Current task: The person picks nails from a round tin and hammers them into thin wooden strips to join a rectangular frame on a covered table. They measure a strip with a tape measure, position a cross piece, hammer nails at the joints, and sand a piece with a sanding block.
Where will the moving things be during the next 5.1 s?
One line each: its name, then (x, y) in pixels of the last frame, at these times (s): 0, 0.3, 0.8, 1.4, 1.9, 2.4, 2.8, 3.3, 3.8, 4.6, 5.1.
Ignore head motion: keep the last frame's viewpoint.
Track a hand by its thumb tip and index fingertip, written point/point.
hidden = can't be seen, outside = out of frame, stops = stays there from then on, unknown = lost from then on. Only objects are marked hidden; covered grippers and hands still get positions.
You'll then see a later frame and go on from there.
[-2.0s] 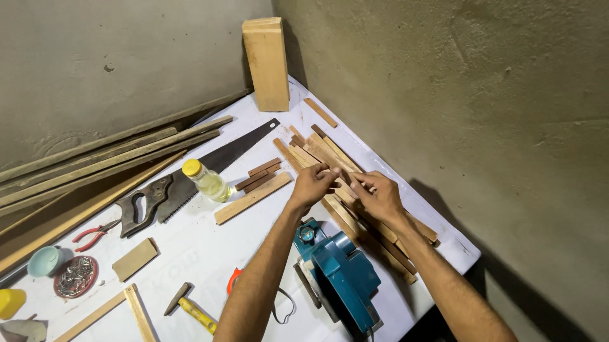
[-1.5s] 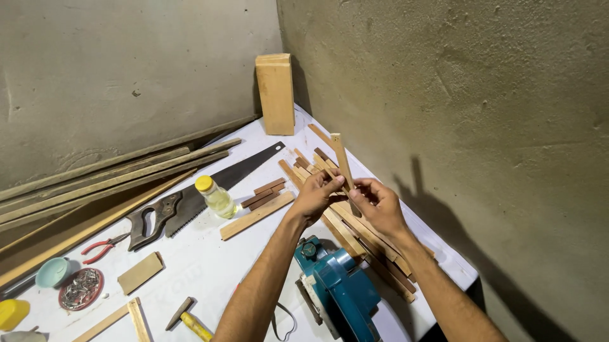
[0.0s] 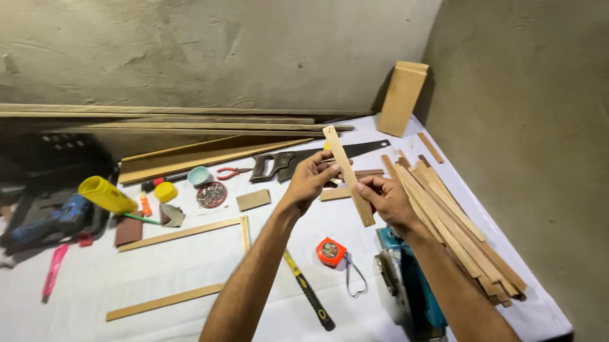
short light wooden strip: (349, 177) (260, 184) (159, 226) (129, 277) (116, 309) (144, 295) (144, 295) (138, 291) stops
brown and tan sanding block: (253, 199) (253, 199) (253, 199) (253, 199) (253, 199) (253, 199) (253, 199) (253, 199) (253, 199) (265, 204) (252, 210)
left hand: (337, 166)/(341, 153) (238, 165)/(243, 149) (137, 212)/(145, 205) (113, 257)/(104, 236) (109, 296)/(100, 267) (143, 283)/(141, 259) (144, 281)/(141, 264) (128, 265)/(120, 255) (203, 226)/(197, 219) (255, 212)/(250, 193) (242, 200)/(242, 201)
right hand: (358, 186)/(352, 188) (274, 193)/(271, 196) (168, 231)/(171, 235) (133, 283)/(137, 283) (119, 319)/(127, 315) (143, 306)/(152, 296) (141, 304)/(150, 292) (179, 271)/(192, 268) (235, 231)/(247, 232) (274, 213)/(280, 192) (255, 212)/(264, 216)

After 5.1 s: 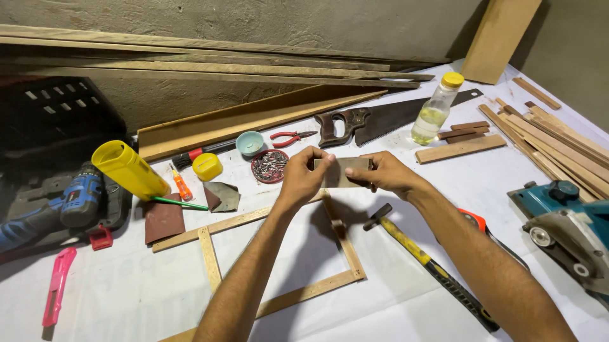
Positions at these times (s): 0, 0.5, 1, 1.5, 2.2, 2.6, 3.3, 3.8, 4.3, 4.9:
brown and tan sanding block: (343, 172) (349, 227) (342, 247) (337, 224) (341, 243) (334, 241) (333, 233) (336, 244) (324, 208) (339, 251)
left hand: (333, 160)/(328, 162) (341, 214)/(335, 210) (329, 252)/(346, 242) (321, 236)/(331, 224) (331, 256)/(333, 250) (327, 253)/(329, 247) (326, 243)/(329, 238) (324, 266)/(331, 248) (318, 218)/(320, 215) (326, 262)/(332, 257)
right hand: (348, 173)/(355, 180) (373, 209)/(361, 215) (366, 257)/(351, 240) (352, 234)/(341, 219) (360, 253)/(348, 239) (358, 255)/(344, 236) (353, 238)/(344, 231) (361, 259)/(345, 240) (345, 217)/(335, 207) (365, 259)/(353, 242)

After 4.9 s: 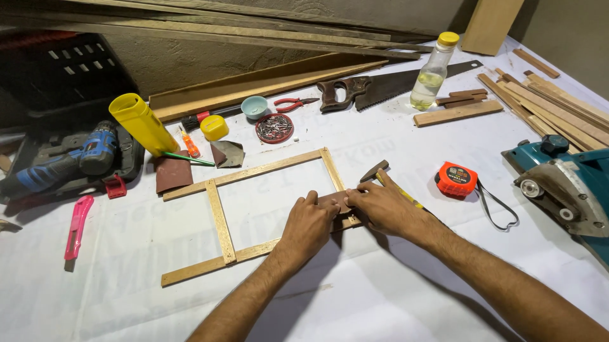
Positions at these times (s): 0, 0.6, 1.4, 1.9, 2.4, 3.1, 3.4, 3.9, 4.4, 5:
brown and tan sanding block: (337, 202) (324, 164) (338, 203) (328, 169) (330, 172) (339, 188) (327, 164) (331, 180) (317, 126) (305, 114)
left hand: (324, 215)/(330, 212) (312, 181)/(316, 174) (325, 219)/(328, 213) (317, 186)/(318, 184) (317, 187)/(320, 187) (326, 206)/(326, 204) (314, 181)/(319, 176) (319, 183)/(320, 179) (284, 120)/(289, 118) (292, 125)/(279, 101)
right hand: (362, 213)/(351, 197) (341, 173)/(332, 164) (361, 213)/(350, 200) (350, 176)/(336, 168) (348, 177)/(336, 171) (352, 197)/(342, 185) (342, 172)/(334, 166) (351, 184)/(344, 176) (343, 113)/(335, 105) (343, 125)/(336, 104)

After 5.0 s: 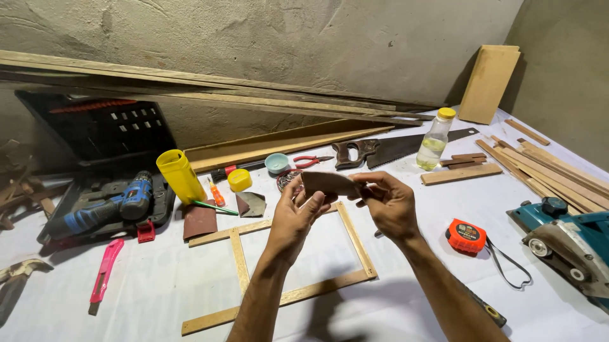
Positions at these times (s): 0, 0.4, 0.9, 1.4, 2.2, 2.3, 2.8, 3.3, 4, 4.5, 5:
short light wooden strip: (242, 267) (242, 267) (242, 267) (242, 267) (242, 267) (242, 267) (242, 267) (242, 267) (242, 267) (233, 270) (259, 240)
brown and tan sanding block: (330, 184) (300, 215) (289, 233) (306, 224) (384, 216) (388, 210) (391, 196) (381, 204) stops
left hand: (318, 193)/(306, 171) (288, 209)/(282, 177) (284, 230)/(276, 195) (301, 223)/(298, 190) (366, 210)/(362, 197) (371, 206)/(364, 194) (373, 187)/(361, 176) (338, 191)/(325, 178) (234, 255)/(226, 246) (232, 266)/(225, 258) (258, 235)/(256, 228)
right hand: (361, 194)/(356, 176) (323, 246)/(320, 235) (316, 234)/(330, 240) (329, 261)/(339, 199) (405, 219)/(404, 210) (409, 210)/(411, 201) (409, 187)/(419, 174) (377, 199)/(379, 185) (253, 267)/(257, 262) (235, 280)/(247, 273) (266, 246)/(269, 242)

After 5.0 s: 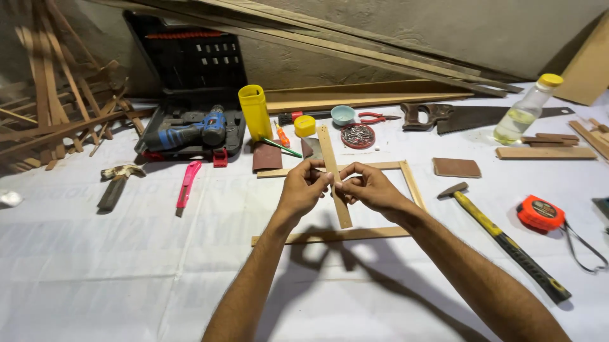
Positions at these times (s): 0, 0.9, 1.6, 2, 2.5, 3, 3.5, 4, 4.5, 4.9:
short light wooden strip: (334, 178) (388, 200) (383, 201) (381, 199) (381, 199) (382, 199) (371, 194) (276, 209) (265, 209) (271, 212)
left hand: (332, 174)/(329, 168) (383, 194)/(372, 176) (378, 195)/(370, 180) (376, 193)/(368, 178) (376, 194)/(367, 180) (377, 195)/(368, 186) (366, 191)/(359, 183) (273, 207)/(269, 201) (263, 207)/(259, 201) (272, 211)/(265, 203)
right hand: (339, 185)/(340, 183) (390, 205)/(389, 199) (385, 204)/(382, 188) (384, 201)/(381, 184) (382, 202)/(379, 187) (383, 202)/(384, 195) (371, 196)/(370, 193) (277, 212)/(279, 207) (267, 211)/(271, 201) (275, 215)/(284, 206)

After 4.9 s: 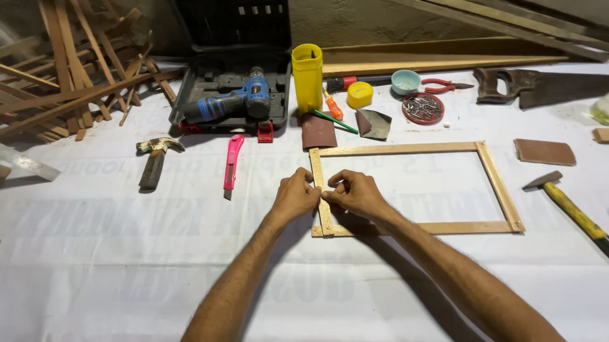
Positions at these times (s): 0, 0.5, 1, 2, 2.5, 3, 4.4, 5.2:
short light wooden strip: (321, 192) (326, 186) (326, 186) (326, 186) (327, 191) (323, 192) (324, 191) (317, 210)
left hand: (320, 190)/(311, 180) (371, 181)/(368, 166) (380, 161)/(387, 153) (317, 194)/(311, 178) (319, 232)/(323, 181) (320, 234)/(324, 185) (321, 236)/(322, 183) (344, 186)/(339, 168)
right hand: (325, 195)/(333, 184) (416, 190)/(421, 182) (491, 194)/(498, 181) (349, 191)/(356, 190) (331, 192)/(339, 185) (328, 195)/(335, 191) (327, 192)/(334, 189) (412, 194)/(415, 180)

